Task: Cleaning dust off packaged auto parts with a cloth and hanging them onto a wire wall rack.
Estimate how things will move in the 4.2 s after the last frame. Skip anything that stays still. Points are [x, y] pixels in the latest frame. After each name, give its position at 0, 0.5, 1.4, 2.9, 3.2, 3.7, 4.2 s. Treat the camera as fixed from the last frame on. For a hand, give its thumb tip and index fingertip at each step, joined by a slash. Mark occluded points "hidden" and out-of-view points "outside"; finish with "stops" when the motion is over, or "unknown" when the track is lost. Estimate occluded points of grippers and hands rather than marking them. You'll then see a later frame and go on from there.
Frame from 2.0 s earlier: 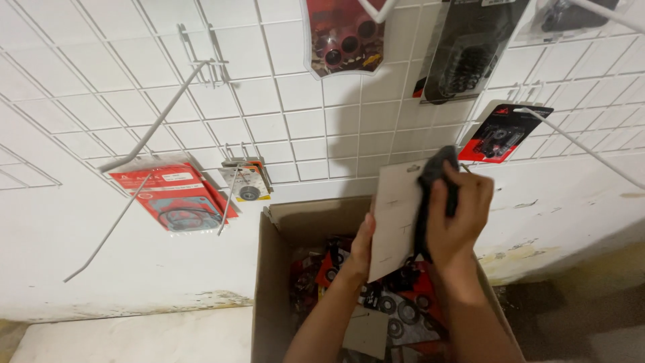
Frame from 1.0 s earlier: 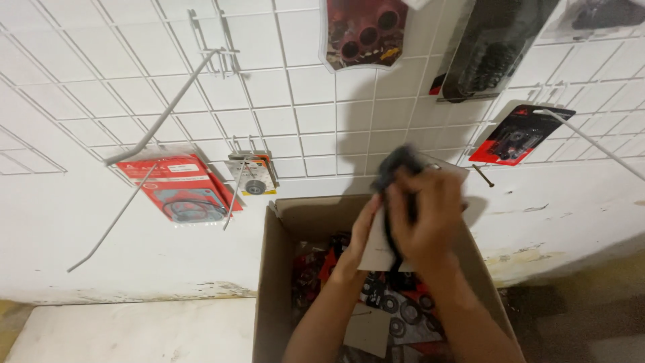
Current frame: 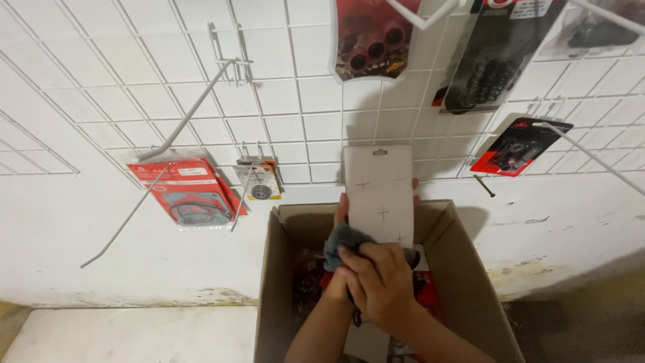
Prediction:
black and orange oil seal pack with white back: [381, 200] [388, 211] [387, 224] [372, 221] [370, 218] [380, 203] [375, 203]
dark grey cleaning cloth: [346, 250] [399, 198] [415, 178] [384, 187] [384, 182] [410, 171] [399, 181]
left hand: [343, 197]/[390, 171] [369, 195]/[378, 185] [377, 200]/[387, 188] [353, 191]/[368, 184] [351, 191]/[365, 185] [337, 185]/[359, 180] [334, 184]/[358, 181]
right hand: [353, 260]/[355, 246] [401, 201]/[403, 201] [411, 173]/[412, 176] [377, 189]/[385, 193] [376, 183]/[381, 185] [398, 172]/[405, 176] [391, 185]/[400, 189]

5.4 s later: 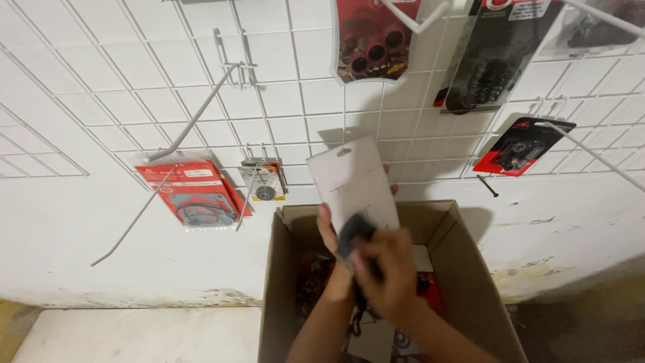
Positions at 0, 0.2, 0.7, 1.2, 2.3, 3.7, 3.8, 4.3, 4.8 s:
black and orange oil seal pack with white back: [356, 197] [359, 204] [384, 212] [405, 186] [384, 230] [393, 193] [400, 184] [367, 203] [376, 209]
dark grey cleaning cloth: [357, 242] [386, 219] [411, 194] [386, 200] [394, 162] [389, 192] [382, 193] [377, 186] [400, 178]
left hand: [327, 216]/[338, 202] [323, 212]/[357, 181] [350, 212]/[367, 193] [368, 209]/[382, 190] [361, 203]/[378, 195] [374, 199]/[376, 177] [370, 201]/[374, 183] [334, 200]/[358, 189] [351, 194]/[372, 195]
right hand: [356, 249]/[363, 244] [379, 230]/[386, 225] [410, 188]/[414, 189] [383, 201]/[387, 198] [388, 160]/[392, 160] [394, 191]/[392, 193] [386, 193]/[384, 193] [377, 194]/[380, 199] [396, 176]/[396, 182]

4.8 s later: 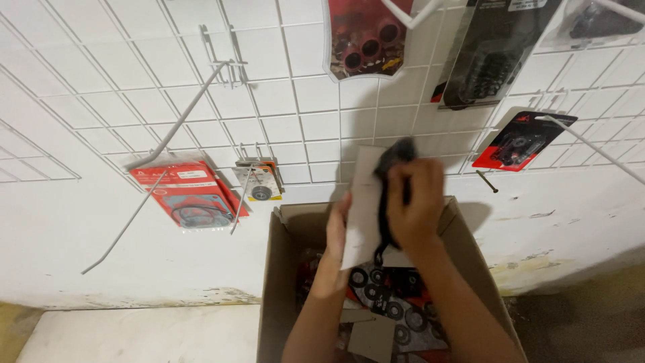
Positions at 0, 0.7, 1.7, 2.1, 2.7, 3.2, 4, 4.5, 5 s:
black and orange oil seal pack with white back: [369, 207] [372, 179] [342, 189] [346, 191] [372, 224] [359, 223] [367, 204] [362, 186] [357, 186]
dark grey cleaning cloth: [392, 176] [350, 206] [346, 227] [350, 226] [386, 169] [361, 174] [388, 173] [348, 219] [379, 222]
left hand: [344, 192]/[365, 192] [334, 184]/[361, 179] [304, 193]/[341, 159] [311, 187]/[346, 166] [359, 198]/[372, 188] [339, 193]/[363, 188] [338, 191]/[360, 184] [326, 196]/[345, 179] [356, 190]/[354, 155]
right hand: [388, 174]/[388, 180] [346, 213]/[350, 215] [345, 238]/[349, 237] [348, 234]/[351, 234] [375, 169]/[381, 174] [355, 176]/[364, 180] [383, 170]/[386, 177] [347, 227]/[351, 217] [349, 235]/[377, 205]

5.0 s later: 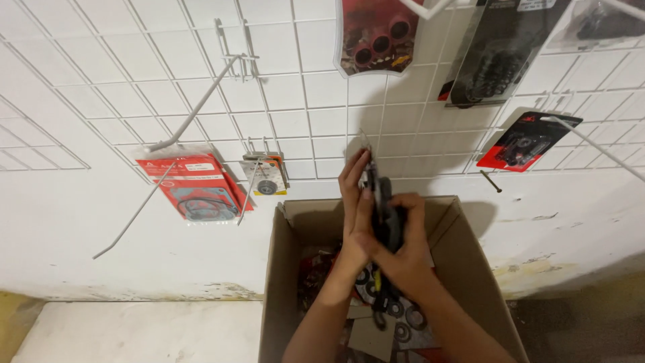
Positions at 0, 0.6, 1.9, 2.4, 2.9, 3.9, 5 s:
black and orange oil seal pack with white back: [369, 187] [359, 190] [394, 197] [371, 198] [365, 198] [385, 185] [359, 207]
dark grey cleaning cloth: [389, 224] [446, 221] [386, 228] [373, 239] [383, 238] [384, 224] hidden
left hand: [368, 190]/[367, 155] [330, 186]/[340, 172] [358, 186]/[384, 208] [339, 189]/[380, 175] [331, 189]/[377, 164] [349, 177]/[391, 176] [311, 187]/[337, 177]
right hand: [359, 236]/[387, 207] [437, 206]/[447, 187] [396, 240]/[367, 233] [393, 262]/[373, 231] [403, 255]/[381, 229] [392, 215]/[378, 202] [418, 235]/[379, 209]

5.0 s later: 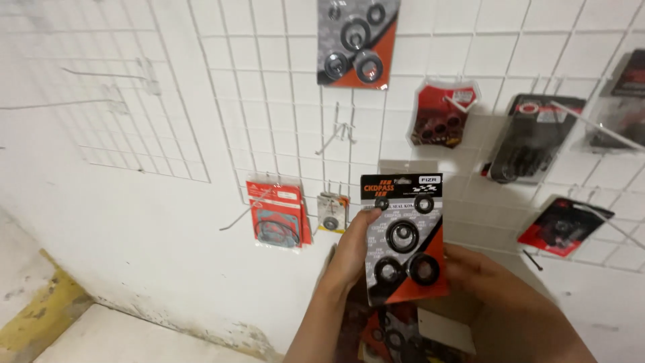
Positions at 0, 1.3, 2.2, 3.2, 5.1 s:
black and orange oil seal pack with white back: [403, 238] outside outside outside hidden
left hand: [369, 216]/[386, 216] [298, 32]/outside [294, 31]/outside [320, 31]/outside [415, 243]/[409, 233]
right hand: [451, 270]/[418, 250] [378, 50]/outside [375, 46]/outside [376, 48]/outside [445, 247]/[426, 225]

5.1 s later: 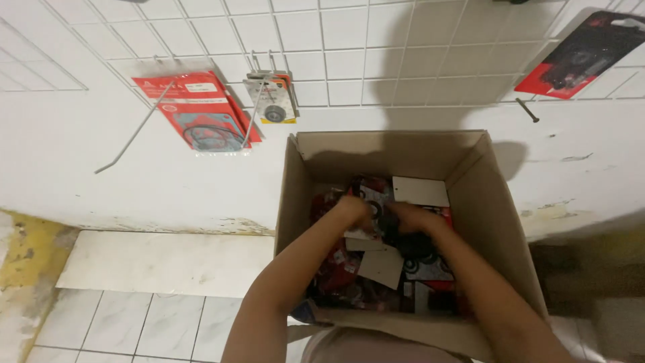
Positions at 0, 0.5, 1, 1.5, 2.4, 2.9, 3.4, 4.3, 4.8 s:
dark grey cleaning cloth: [408, 240] [394, 226] [397, 227] [408, 206] [352, 236] [380, 229] [379, 232] [373, 229] [356, 269]
small red and white bearing pack: hidden hidden [373, 254] [357, 224] [360, 240] [362, 250] [370, 264] [359, 254] [349, 227]
left hand: [364, 235]/[360, 223] [359, 255]/[354, 251] [365, 258]/[356, 253] [354, 200]/[359, 196] [335, 208]/[374, 210] [345, 212]/[388, 219] [356, 216]/[383, 231] [343, 212]/[369, 218] [322, 217]/[357, 193]
right hand: [401, 232]/[382, 209] [389, 223]/[385, 195] [394, 225]/[391, 198] [416, 210]/[413, 176] [365, 241]/[345, 222] [391, 236]/[378, 218] [387, 236]/[379, 221] [377, 234]/[372, 215] [374, 287]/[362, 261]

